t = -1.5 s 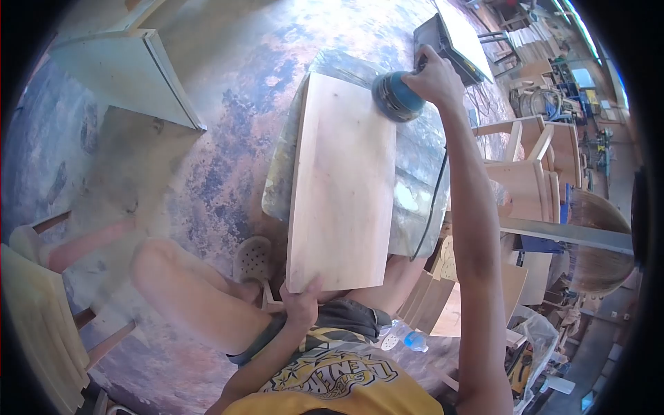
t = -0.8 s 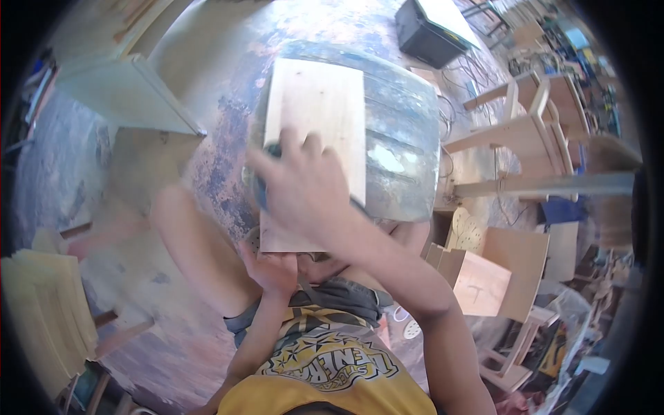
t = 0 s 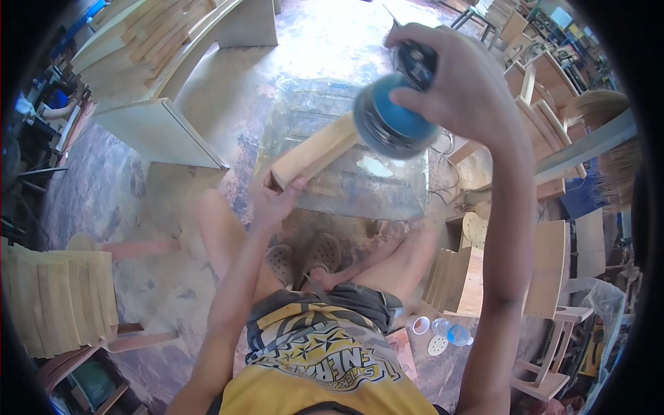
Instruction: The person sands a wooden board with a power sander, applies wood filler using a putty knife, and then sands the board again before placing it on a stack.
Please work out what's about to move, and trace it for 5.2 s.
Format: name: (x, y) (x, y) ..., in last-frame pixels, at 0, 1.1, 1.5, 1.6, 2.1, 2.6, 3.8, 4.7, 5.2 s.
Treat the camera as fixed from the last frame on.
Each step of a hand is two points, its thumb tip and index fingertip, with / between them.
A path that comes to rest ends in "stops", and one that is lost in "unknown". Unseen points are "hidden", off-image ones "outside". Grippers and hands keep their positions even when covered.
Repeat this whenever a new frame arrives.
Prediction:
blue power sander: (398, 104) (251, 110) (236, 126) (237, 125) (245, 128) (298, 99) (341, 87) (386, 76) (410, 70)
light wooden board: (337, 143) (324, 137) (312, 152) (317, 148) (322, 152) (333, 139) (343, 137) (354, 132) (359, 133)
left hand: (299, 174)/(288, 152) (308, 158)/(296, 150) (307, 157)/(295, 143) (308, 159)/(296, 145) (311, 153)/(297, 143) (312, 156)/(297, 140) (315, 156)/(296, 141) (308, 160)/(289, 148) (309, 167)/(291, 152)
right hand: (404, 90)/(396, 46) (256, 84)/(244, 69) (246, 96)/(234, 81) (245, 98)/(234, 82) (261, 94)/(245, 79) (308, 72)/(266, 44) (352, 62)/(338, 46) (393, 49)/(392, 34) (415, 48)/(416, 34)

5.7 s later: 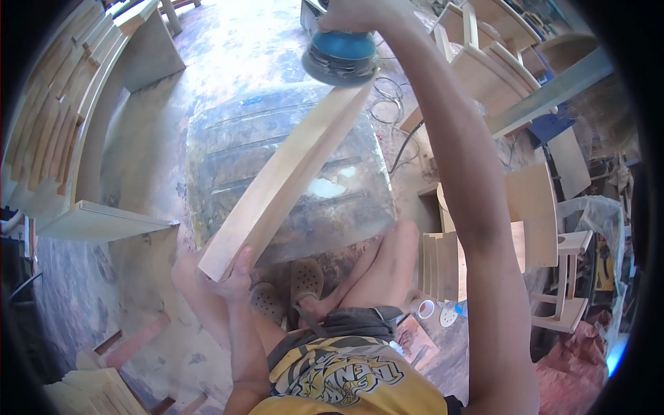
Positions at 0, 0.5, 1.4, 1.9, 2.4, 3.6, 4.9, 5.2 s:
blue power sander: (341, 52) (333, 50) (379, 66) (387, 78) (393, 66) (342, 83) (278, 156) (274, 140)
light wooden board: (290, 174) (295, 172) (285, 175) (283, 177) (279, 175) (284, 179) (319, 135) (330, 133)
left hand: (246, 244)/(218, 234) (255, 248)/(225, 233) (252, 247)/(227, 227) (251, 243)/(226, 226) (251, 241)/(226, 221) (241, 242)/(212, 234) (219, 223)/(201, 216) (234, 238)/(207, 219)
right hand: (335, 17)/outside (321, 19)/(320, 1) (373, 38)/(378, 7) (386, 49)/(391, 22) (388, 35)/(394, 10) (337, 45)/(329, 23) (246, 210)/(261, 192) (244, 191)/(259, 174)

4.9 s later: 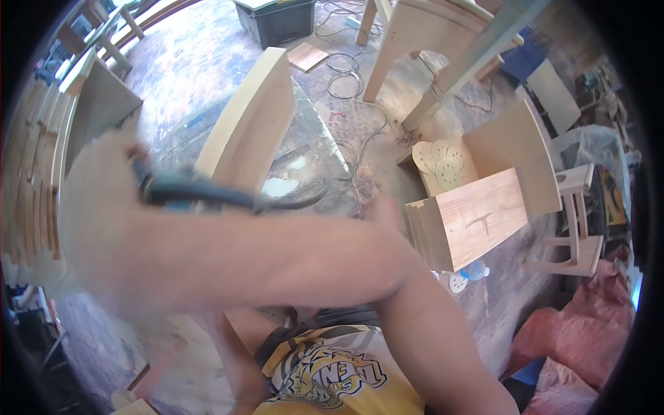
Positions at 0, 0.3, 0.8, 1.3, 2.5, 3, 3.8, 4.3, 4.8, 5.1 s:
blue power sander: (171, 190) (168, 176) (272, 41) (181, 132) (384, 98) (251, 168) (168, 146) (161, 154) (226, 106) (228, 111)
light wooden board: (244, 140) (250, 136) (231, 181) (235, 193) (211, 239) (248, 207) (290, 205) (290, 203) (269, 206) (264, 205)
left hand: (171, 253)/(158, 251) (180, 266)/(159, 253) (200, 265)/(175, 269) (203, 260)/(180, 253) (246, 326)/(238, 316) (321, 300)/(320, 289) (291, 304)/(281, 290) (291, 304)/(282, 289) (254, 310)/(238, 288) (253, 308)/(232, 290)
right hand: (157, 247)/(165, 228) (154, 231)/(162, 212) (257, 10)/outside (165, 110)/(158, 76) (364, 69)/(349, 30) (242, 158)/(225, 124) (161, 131)/(154, 115) (150, 135)/(146, 123) (210, 95)/(208, 73) (213, 96)/(210, 71)

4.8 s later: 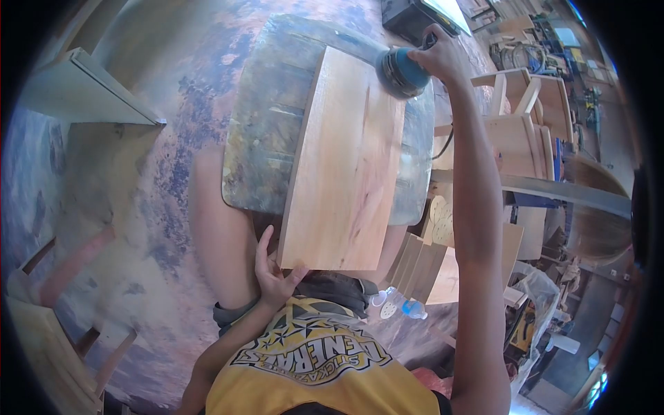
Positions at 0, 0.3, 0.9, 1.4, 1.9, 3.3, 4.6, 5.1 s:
blue power sander: (405, 70) (406, 76) (416, 77) (404, 101) (409, 114) (383, 88) (325, 67) (356, 73)
left hand: (306, 264)/(282, 227) (304, 262)/(277, 227) (412, 108)/(407, 71) (412, 93)/(405, 72) (412, 106)/(408, 85) (381, 88)/(380, 67) (338, 49)/(329, 34) (369, 69)/(358, 44)
right hand: (410, 51)/(421, 34) (415, 56)/(428, 38) (425, 58)/(434, 38) (424, 74)/(429, 57) (438, 91)/(441, 78) (405, 61)/(410, 47) (329, 20)/(336, 7) (373, 34)/(376, 21)

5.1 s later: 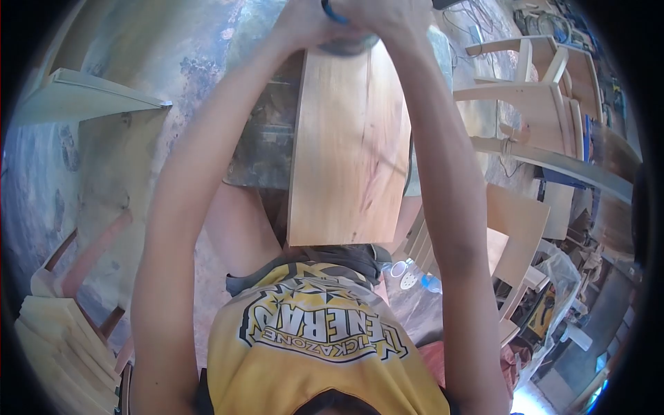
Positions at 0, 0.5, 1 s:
blue power sander: (345, 33) (344, 50) (323, 66)
left hand: (362, 28)/(348, 2) (349, 42)/(339, 15) (327, 51)/(318, 23)
right hand: outside (359, 11)/outside (336, 24)/outside

